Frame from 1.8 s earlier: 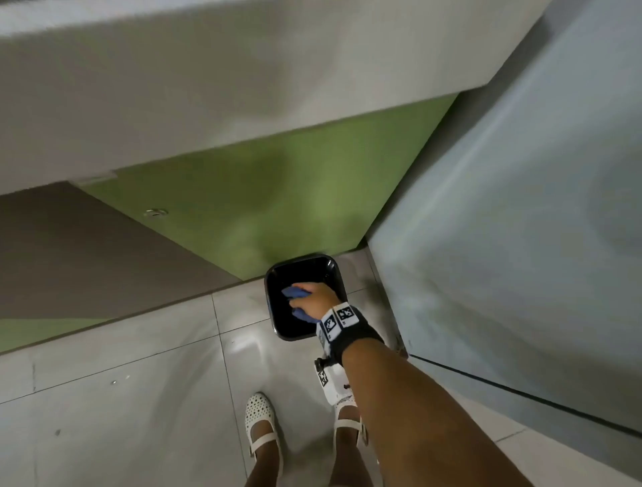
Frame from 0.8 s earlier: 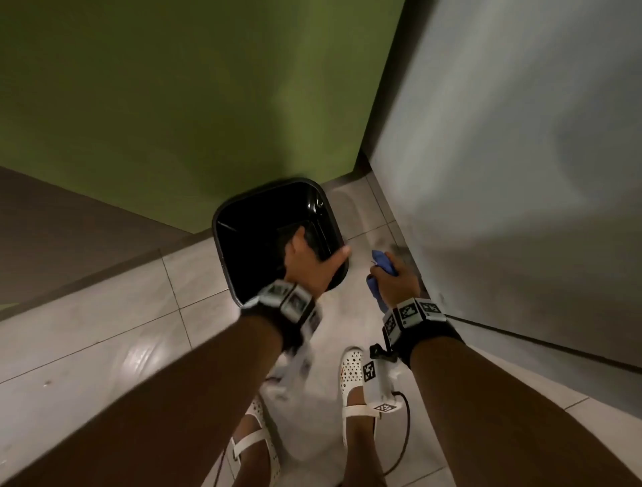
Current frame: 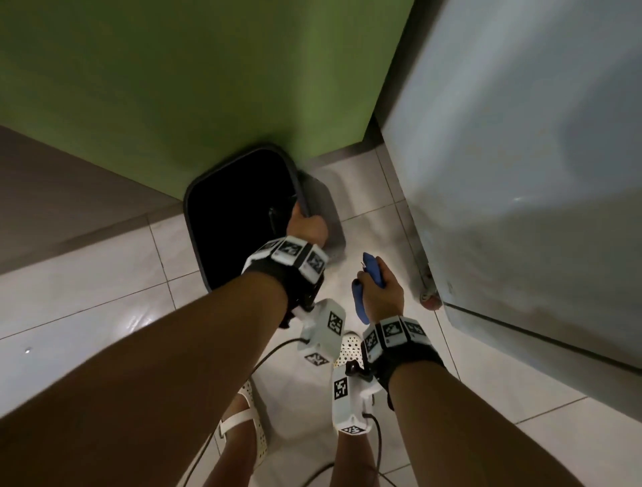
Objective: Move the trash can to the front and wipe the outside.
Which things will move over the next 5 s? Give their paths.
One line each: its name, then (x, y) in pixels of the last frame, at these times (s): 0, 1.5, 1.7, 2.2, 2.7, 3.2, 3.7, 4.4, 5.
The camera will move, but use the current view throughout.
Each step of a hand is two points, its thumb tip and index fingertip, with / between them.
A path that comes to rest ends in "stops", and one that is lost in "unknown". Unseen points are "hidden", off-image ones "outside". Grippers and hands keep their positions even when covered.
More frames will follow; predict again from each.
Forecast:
blue rag: (366, 280) (332, 235) (349, 229) (268, 259) (345, 217) (263, 230) (259, 226) (256, 233) (303, 237)
black plastic trash can: (246, 218) (284, 248) (283, 248) (285, 247) (279, 250) (284, 248) (277, 247) stops
left hand: (318, 230)/(305, 202) (217, 241)/(256, 272) (217, 240)/(255, 272) (225, 241)/(260, 275) (221, 245)/(248, 272) (225, 248)/(250, 269) (221, 249)/(241, 274) (219, 248)/(243, 272) (221, 245)/(243, 267)
right hand: (365, 271)/(361, 260) (327, 254)/(336, 220) (336, 236)/(358, 216) (261, 282)/(262, 255) (330, 221)/(353, 202) (254, 247)/(253, 221) (245, 243)/(253, 219) (250, 253)/(244, 225) (284, 248)/(297, 225)

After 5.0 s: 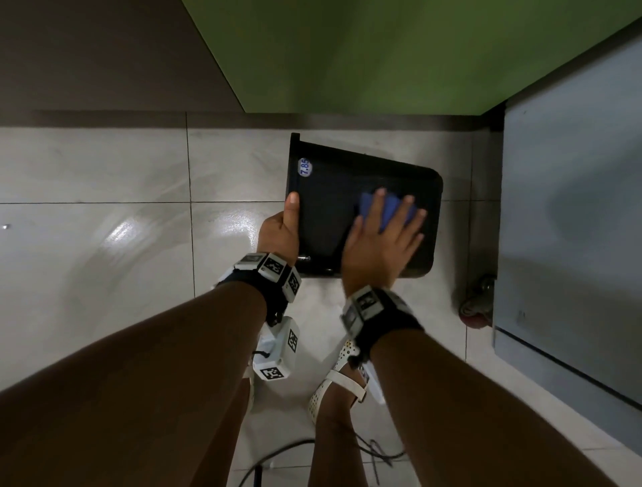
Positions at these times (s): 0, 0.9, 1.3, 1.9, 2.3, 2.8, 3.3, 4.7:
blue rag: (386, 210) (425, 218) (423, 228) (327, 194) (384, 209) (359, 209) (420, 190) (339, 203)
black plastic trash can: (361, 209) (356, 218) (350, 239) (371, 192) (371, 190) (371, 194) (366, 194) (369, 203)
left hand: (291, 187)/(308, 221) (290, 118)/(310, 170) (292, 158)/(287, 170) (291, 154)/(318, 176) (308, 167)/(313, 193) (303, 175)/(314, 222) (298, 184)/(312, 226) (293, 193)/(308, 232)
right hand: (360, 215)/(382, 193) (407, 216)/(438, 205) (411, 226)/(431, 210) (301, 205)/(306, 187) (381, 212)/(390, 193) (340, 225)/(356, 195) (422, 191)/(433, 164) (337, 231)/(333, 195)

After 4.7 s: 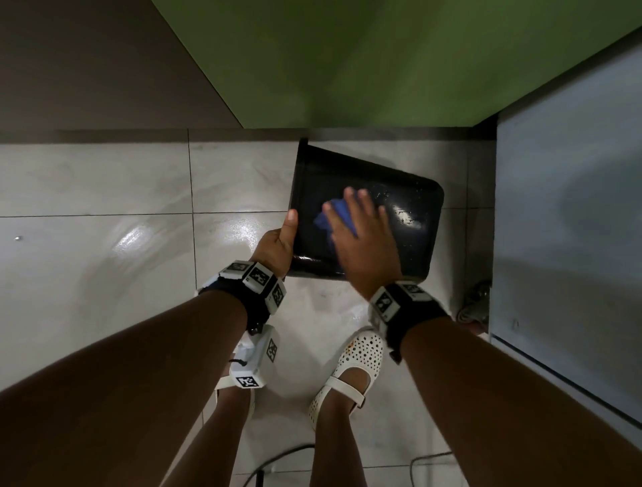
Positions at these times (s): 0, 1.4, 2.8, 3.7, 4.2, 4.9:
blue rag: (337, 215) (322, 213) (315, 238) (422, 227) (317, 190) (358, 200)
black plastic trash can: (366, 216) (363, 220) (352, 209) (349, 217) stops
left hand: (291, 207)/(307, 243) (288, 217)/(306, 252) (285, 168)/(289, 189) (276, 193)/(303, 229) (278, 197)/(302, 225) (281, 192)/(301, 220)
right hand: (336, 242)/(331, 207) (305, 230)/(311, 200) (288, 261)/(292, 225) (428, 227)/(445, 212) (289, 205)/(300, 173) (342, 217)/(347, 190)

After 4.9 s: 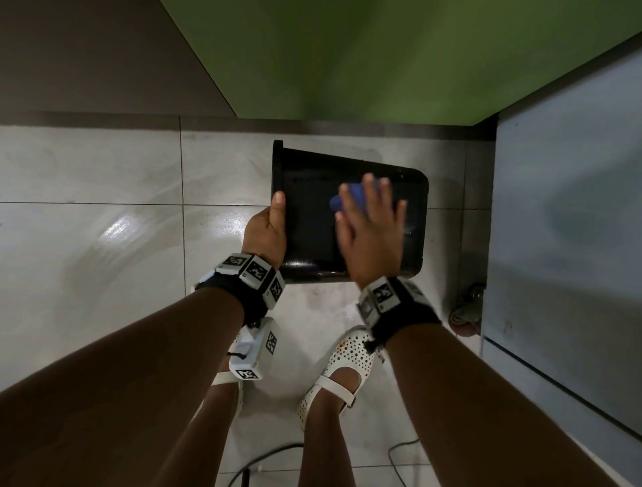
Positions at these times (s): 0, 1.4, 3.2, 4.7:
blue rag: (356, 197) (334, 172) (428, 225) (393, 210)
black plastic trash can: (347, 215) (351, 217) (357, 247) (353, 191)
left hand: (277, 186)/(297, 216) (277, 190)/(292, 224) (296, 196)/(298, 204) (281, 165)/(297, 175)
right hand: (339, 214)/(345, 186) (331, 180)/(340, 155) (438, 227)/(460, 208) (393, 210)/(411, 191)

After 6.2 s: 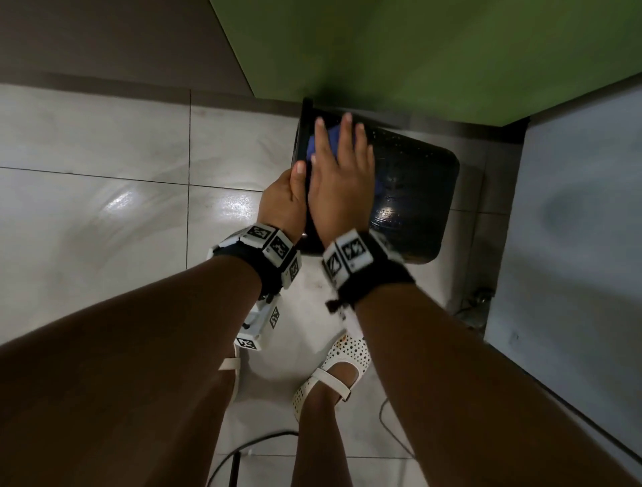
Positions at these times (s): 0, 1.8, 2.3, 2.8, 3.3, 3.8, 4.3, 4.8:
blue rag: (330, 144) (428, 214) (385, 203) (331, 188) (401, 211) (421, 215) (387, 186) (434, 182)
black plastic trash can: (378, 188) (353, 221) (365, 211) (380, 200) (374, 189) (372, 192) (370, 191) (368, 185)
left hand: (298, 157)/(312, 178) (293, 88)/(291, 146) unknown
right hand: (314, 154)/(320, 128) (429, 215)/(455, 200) unknown

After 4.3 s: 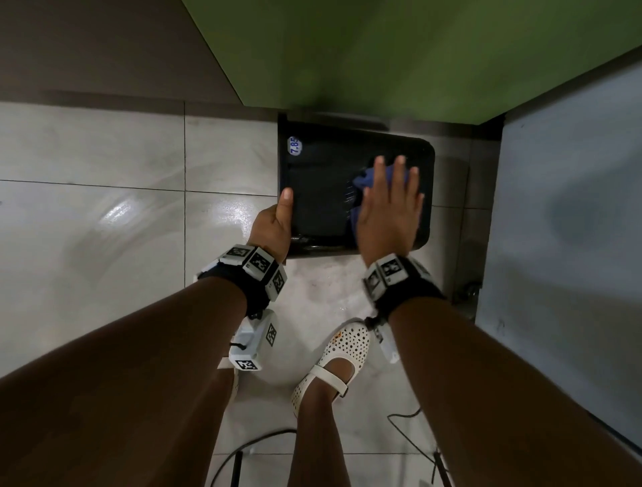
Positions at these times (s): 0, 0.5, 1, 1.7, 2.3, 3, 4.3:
blue rag: (370, 184) (416, 178) (325, 181) (433, 178) (335, 167) (430, 183) (439, 221)
black plastic trash can: (353, 188) (352, 183) (358, 184) (357, 181) (359, 183) (357, 184) (340, 207)
left hand: (286, 184)/(304, 210) (284, 163)/(287, 158) (285, 154)/(291, 164) (287, 156)/(290, 168) (288, 154)/(290, 163) (290, 157)/(288, 171) (239, 179)/(253, 197)
right hand: (367, 191)/(380, 160) (419, 177)/(447, 159) (297, 202)/(315, 170) (450, 175)/(453, 174) (318, 200)/(326, 154) (451, 172)/(447, 174) (436, 176)/(420, 196)

